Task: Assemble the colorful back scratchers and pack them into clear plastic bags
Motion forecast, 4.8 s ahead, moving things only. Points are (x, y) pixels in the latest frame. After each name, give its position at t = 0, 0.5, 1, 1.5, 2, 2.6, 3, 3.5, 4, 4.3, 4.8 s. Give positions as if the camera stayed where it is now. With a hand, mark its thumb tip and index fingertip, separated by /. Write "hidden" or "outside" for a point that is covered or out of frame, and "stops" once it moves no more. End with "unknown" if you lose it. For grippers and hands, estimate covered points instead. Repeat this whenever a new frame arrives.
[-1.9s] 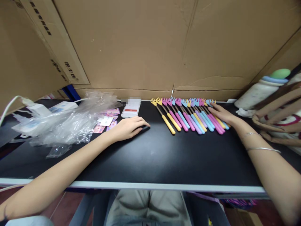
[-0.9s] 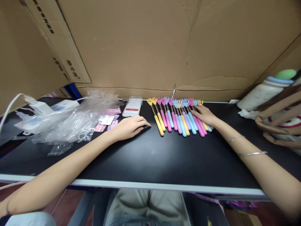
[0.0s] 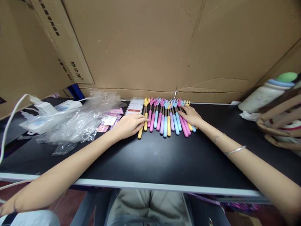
clear plastic bag: hidden hidden hidden hidden (104, 102) (122, 100) (143, 122) (143, 123) (143, 125) (145, 125) (145, 126)
left hand: (144, 123)/(149, 122) (144, 123)/(148, 122) (143, 121)/(147, 121) (144, 121)/(146, 118) (107, 105)/(103, 98) (121, 97)/(122, 96) (153, 124)/(153, 122) (153, 127)/(154, 122) (150, 130)/(154, 123) stops
right hand: (178, 111)/(179, 106) (182, 107)/(179, 107) (188, 105)/(183, 106) (191, 105)/(188, 105) (203, 104)/(201, 105) (195, 102)/(191, 101) (161, 130)/(158, 125) (164, 124)/(162, 125) (165, 122)/(164, 123) (159, 131)/(159, 128) (158, 132)/(160, 133)

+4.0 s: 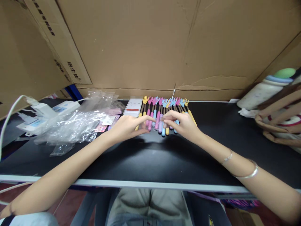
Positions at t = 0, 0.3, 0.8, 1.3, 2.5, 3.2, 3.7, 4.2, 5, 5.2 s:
clear plastic bag: (141, 124) (143, 124) (143, 125) (144, 125) (131, 102) (143, 111) (143, 129) (144, 129) (143, 128) (145, 126)
left hand: (148, 129)/(152, 122) (149, 129)/(153, 121) (150, 130)/(153, 123) (149, 130)/(152, 127) (132, 101)/(133, 101) (103, 87)/(97, 87) (153, 140)/(158, 125) (150, 136)/(156, 123) (154, 134)/(158, 121) (159, 131)/(161, 118)
right hand: (163, 121)/(162, 121) (156, 129)/(157, 127) (155, 131)/(158, 131) (160, 129)/(162, 129) (163, 122)/(161, 114) (174, 117)/(173, 112) (166, 130)/(166, 123) (168, 122)/(168, 113) (165, 120)/(167, 113) (169, 116)/(170, 109)

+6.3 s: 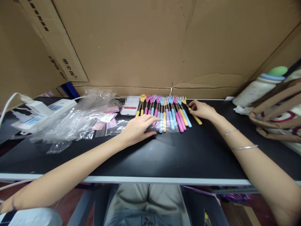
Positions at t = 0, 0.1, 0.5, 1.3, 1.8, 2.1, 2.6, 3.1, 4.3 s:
yellow back scratcher: (193, 114) (197, 111) (204, 106) (193, 119) (182, 120) (174, 121) (165, 123) (161, 120) (159, 118)
clear plastic bag: (140, 126) (140, 126) (140, 126) (141, 123) (140, 123) (140, 124) (141, 124) (141, 123) (147, 120)
left hand: (155, 132)/(159, 120) (155, 132)/(159, 120) (154, 131)/(159, 119) (152, 127)/(156, 114) (152, 129)/(156, 116) (153, 129)/(156, 116) (153, 129)/(157, 117) (156, 136)/(165, 118) (148, 119)/(149, 113)
right hand: (190, 111)/(189, 107) (192, 111)/(193, 106) (203, 108)/(203, 106) (197, 122)/(191, 123) (187, 123)/(181, 125) (180, 124)/(175, 124) (168, 126)/(166, 122) (164, 125)/(162, 116) (169, 121)/(167, 115)

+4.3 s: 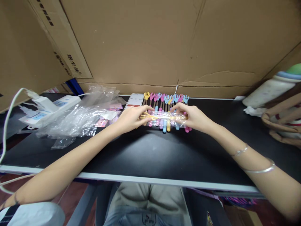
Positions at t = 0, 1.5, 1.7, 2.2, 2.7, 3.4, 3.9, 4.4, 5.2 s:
yellow back scratcher: (165, 117) (157, 118) (155, 117) (147, 120) (143, 118) (144, 120) (149, 119) (147, 118) (146, 121)
left hand: (152, 118)/(153, 111) (145, 120)/(152, 112) (143, 118)/(151, 112) (144, 121)/(152, 112) (144, 119)/(151, 113) (149, 122)/(154, 116) (155, 118)/(157, 113) (153, 120)/(155, 114) (157, 121)/(154, 118)
right hand: (174, 120)/(172, 114) (173, 118)/(173, 110) (178, 116)/(178, 112) (169, 119)/(176, 113) (173, 114)/(175, 112) (171, 116)/(170, 116) (171, 112)/(172, 112) (172, 111)/(171, 109) (171, 110)/(168, 109)

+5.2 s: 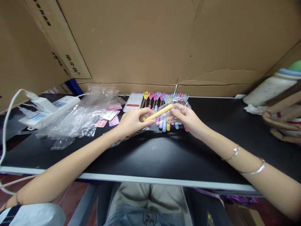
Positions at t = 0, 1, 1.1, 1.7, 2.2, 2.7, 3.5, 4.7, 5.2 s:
yellow back scratcher: (145, 121) (160, 111) (159, 112) stops
clear plastic bag: (150, 119) (162, 113) (161, 114) (159, 116) stops
left hand: (156, 121)/(154, 117) (161, 110)/(161, 108) (159, 113)/(160, 109) (161, 138)/(156, 127) (161, 134)/(157, 131) (157, 129)/(153, 130) (156, 127)/(156, 125) stops
right hand: (170, 109)/(167, 108) (172, 118)/(168, 121) (169, 121)/(167, 124) (165, 135)/(167, 130) (163, 134)/(167, 132) (161, 128)/(166, 130) (163, 124)/(165, 124) (169, 128)/(167, 128) (169, 124)/(162, 126)

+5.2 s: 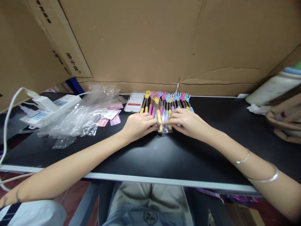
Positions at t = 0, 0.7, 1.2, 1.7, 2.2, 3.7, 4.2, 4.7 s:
yellow back scratcher: (159, 112) (158, 112) (158, 111) (158, 112) (158, 111) (164, 105) (163, 97) (159, 97)
clear plastic bag: (160, 113) (160, 112) (160, 112) (160, 112) (159, 111) (163, 105) (162, 95) (157, 92)
left hand: (159, 126)/(156, 125) (159, 126)/(158, 123) (159, 125)/(159, 123) (158, 125)/(157, 124) (159, 125)/(156, 124) (158, 123)/(162, 115) (156, 117)/(157, 119) (159, 122)/(157, 120)
right hand: (171, 123)/(164, 125) (170, 125)/(165, 126) (169, 124)/(165, 127) (168, 124)/(165, 126) (167, 124)/(163, 125) (167, 118)/(172, 114) (163, 124)/(170, 115) (162, 125)/(165, 114)

